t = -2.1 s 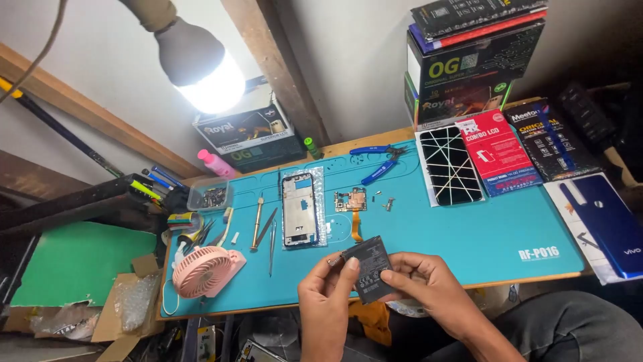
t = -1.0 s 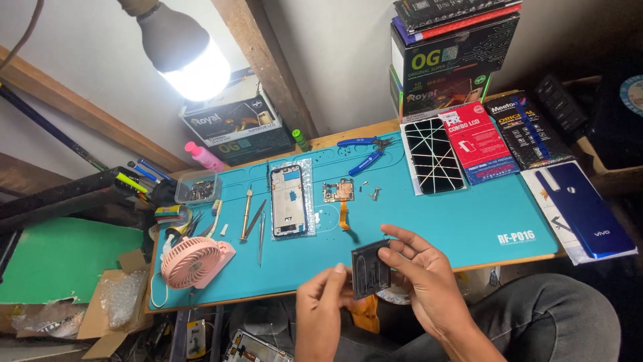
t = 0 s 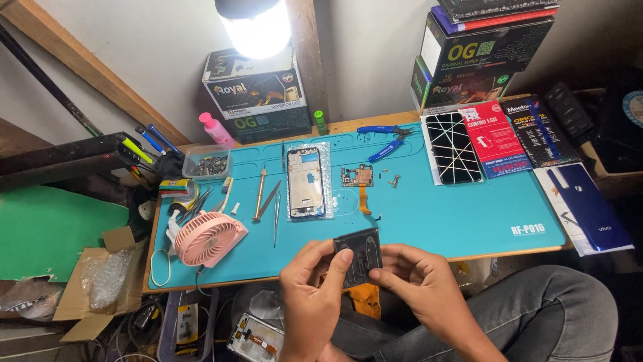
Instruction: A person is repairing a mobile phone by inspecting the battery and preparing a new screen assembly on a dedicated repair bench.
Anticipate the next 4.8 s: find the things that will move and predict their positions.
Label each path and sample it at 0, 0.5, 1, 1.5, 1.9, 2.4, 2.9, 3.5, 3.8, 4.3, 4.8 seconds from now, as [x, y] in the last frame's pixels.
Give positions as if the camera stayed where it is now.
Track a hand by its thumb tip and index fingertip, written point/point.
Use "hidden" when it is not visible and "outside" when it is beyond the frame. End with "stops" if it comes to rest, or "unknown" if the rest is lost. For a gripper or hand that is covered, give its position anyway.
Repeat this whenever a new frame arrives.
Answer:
black phone battery: [359, 258] [348, 248] [374, 241] [390, 266] [420, 263] [431, 235] [432, 230] [432, 230] [429, 233] [411, 250] [400, 258]
left hand: [346, 251]/[347, 257] [334, 242]/[339, 246] [381, 256]/[370, 232] [372, 256]/[375, 254] [404, 258]/[401, 248] [425, 257]/[415, 231] [418, 243]/[417, 218] [415, 233]/[418, 213] [424, 234]/[414, 224] [405, 232]/[410, 240] [391, 235]/[399, 246]
right hand: [371, 275]/[368, 253] [370, 265]/[369, 269] [394, 258]/[377, 231] [402, 245]/[402, 262] [433, 270]/[433, 242] [442, 262]/[445, 230] [449, 249]/[440, 225] [445, 251]/[440, 223] [442, 251]/[440, 213] [426, 256]/[419, 243] [413, 273]/[401, 270]

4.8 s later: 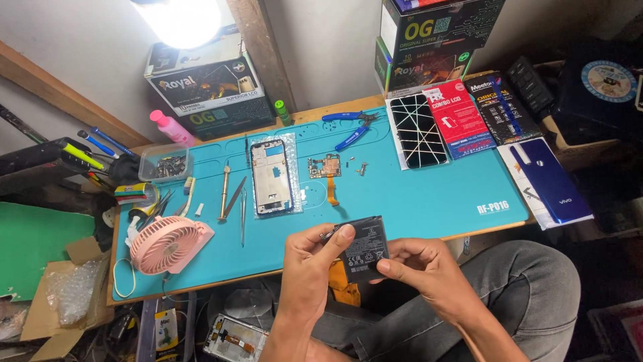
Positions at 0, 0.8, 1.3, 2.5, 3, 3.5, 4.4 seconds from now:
black phone battery: [364, 248] [373, 235] [392, 221] [390, 217] [413, 209] [482, 185] [487, 186]
cracked phone screen assembly: [239, 342] [239, 342] [239, 342] hidden hidden hidden [299, 307]
left hand: [351, 227]/[360, 237] [359, 219]/[371, 214] [382, 225]/[361, 205] [373, 242]/[378, 234] unknown
right hand: [377, 263]/[367, 260] [387, 243]/[377, 251] [417, 229]/[413, 204] [376, 235]/[396, 208] [403, 228]/[417, 199] [470, 198]/[488, 173] [274, 268]/[258, 287]

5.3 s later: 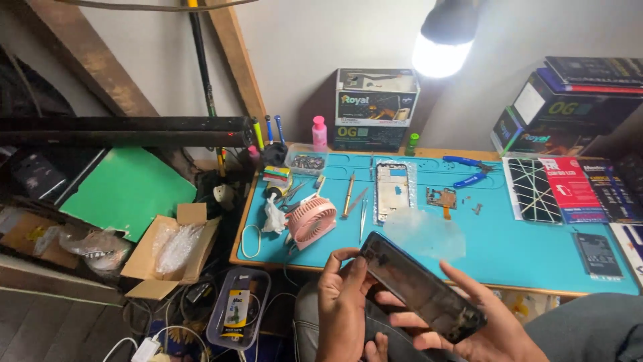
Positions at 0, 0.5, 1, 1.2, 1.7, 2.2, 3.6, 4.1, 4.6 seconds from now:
cracked phone screen assembly: [422, 287] [481, 258] [533, 241] [548, 243] [523, 231] [512, 249] [522, 259] [534, 249] [542, 251]
translucent plastic pry sheet: [426, 235] [431, 248] [492, 212] [522, 212] [507, 193] [511, 207] [491, 225] [507, 216] [536, 211]
left hand: [360, 258]/[361, 258] [408, 219]/[437, 209] [520, 240]/[503, 227] [533, 225]/[527, 220] [517, 194]/[517, 210] [521, 210]/[516, 224] [505, 227]/[499, 237] [518, 218]/[496, 232] [555, 213]/[520, 226]
right hand: [442, 264]/[388, 282] [481, 249]/[472, 225] [576, 212]/[530, 215] [572, 219]/[533, 219] [554, 205]/[525, 205] [548, 228]/[520, 230] [539, 231]/[491, 234] [555, 222]/[503, 226] [574, 224]/[526, 220]

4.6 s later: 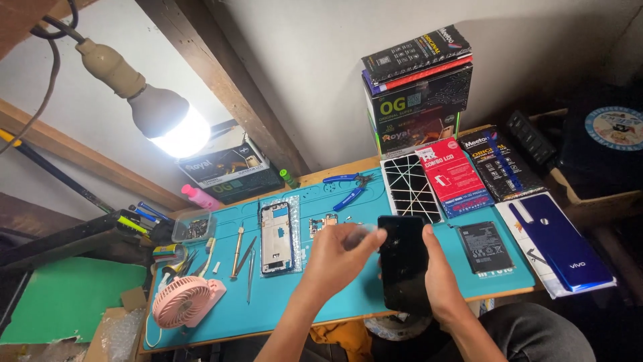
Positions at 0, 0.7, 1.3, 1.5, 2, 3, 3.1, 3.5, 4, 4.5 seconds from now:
cracked phone screen assembly: [405, 263] [412, 258] [409, 252] [408, 250] [400, 263] [403, 264] [401, 265] [405, 267] [417, 257] [417, 257]
translucent plastic pry sheet: [364, 234] [369, 237] [369, 234] [370, 236] [349, 244] [363, 251] [361, 253] [364, 255] [377, 242] [376, 243]
blue-handled cutting pliers: [350, 187] [341, 184] [191, 145] [200, 148] [206, 143] [217, 134] stops
left hand: [384, 230]/[349, 257] [339, 201]/[333, 178] [201, 149]/[197, 140] [200, 149]/[205, 141] [354, 248]/[349, 234] [373, 247]/[372, 257] [367, 251]/[366, 264] [352, 275]/[350, 271] [307, 245]/[305, 235] [320, 234]/[322, 213]
right hand: [428, 227]/[405, 224] [442, 228]/[398, 224] [437, 223]/[408, 220] [436, 221]/[404, 221] [422, 228]/[376, 230] [417, 222]/[381, 235] [422, 230]/[421, 221] [422, 231]/[376, 241] [436, 226]/[404, 220] [439, 226]/[404, 220]

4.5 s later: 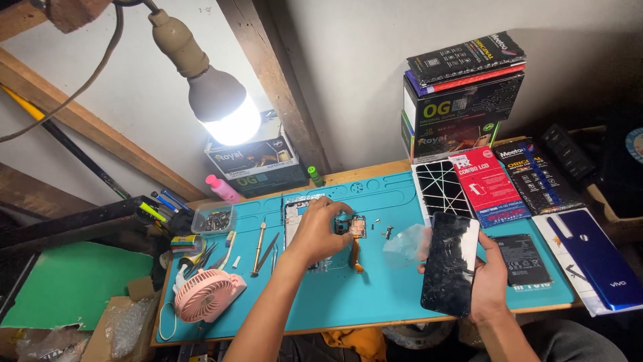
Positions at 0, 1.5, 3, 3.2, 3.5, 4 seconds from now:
cracked phone screen assembly: [450, 264] [448, 264] [449, 264] [451, 269] [415, 270] [417, 271]
translucent plastic pry sheet: [407, 247] [403, 250] [406, 247] [408, 248] [369, 256] [371, 264]
phone motherboard with orange flex cable: [351, 226] [351, 227] [342, 208] stops
left hand: [349, 234]/[351, 213] [350, 239]/[351, 216] outside outside [367, 274]/[340, 244] [383, 258]/[386, 270]
right hand: [476, 234]/[437, 225] [475, 231]/[431, 227] [473, 233]/[437, 228] [477, 237]/[443, 236] [439, 231]/[389, 238] [432, 235]/[400, 255]

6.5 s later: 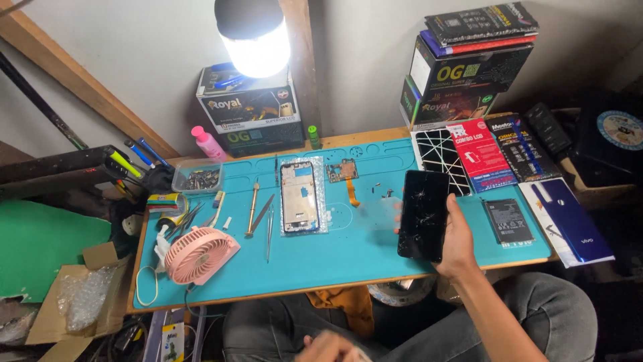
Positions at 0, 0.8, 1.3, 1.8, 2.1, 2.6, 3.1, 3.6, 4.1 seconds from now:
cracked phone screen assembly: [423, 215] [450, 216] [438, 224] [454, 222] [454, 224] [452, 221] [448, 222] [448, 221] [459, 215]
translucent plastic pry sheet: [382, 213] [411, 222] [415, 226] [423, 231] [427, 241] stops
left hand: [355, 333]/[353, 347] [420, 231]/[417, 235] [427, 225]/[422, 228] [431, 230]/[430, 229] [434, 240]/[435, 241] [428, 243]/[433, 243] [430, 249]/[433, 248] [433, 252]/[435, 252] [432, 243]/[432, 249]
right hand: [450, 191]/[411, 188] [474, 192]/[430, 188] [467, 202]/[441, 202] [453, 196]/[447, 209] [451, 196]/[445, 210] [460, 191]/[435, 201] [456, 191]/[429, 203] [459, 191]/[429, 205] [479, 181]/[442, 189]

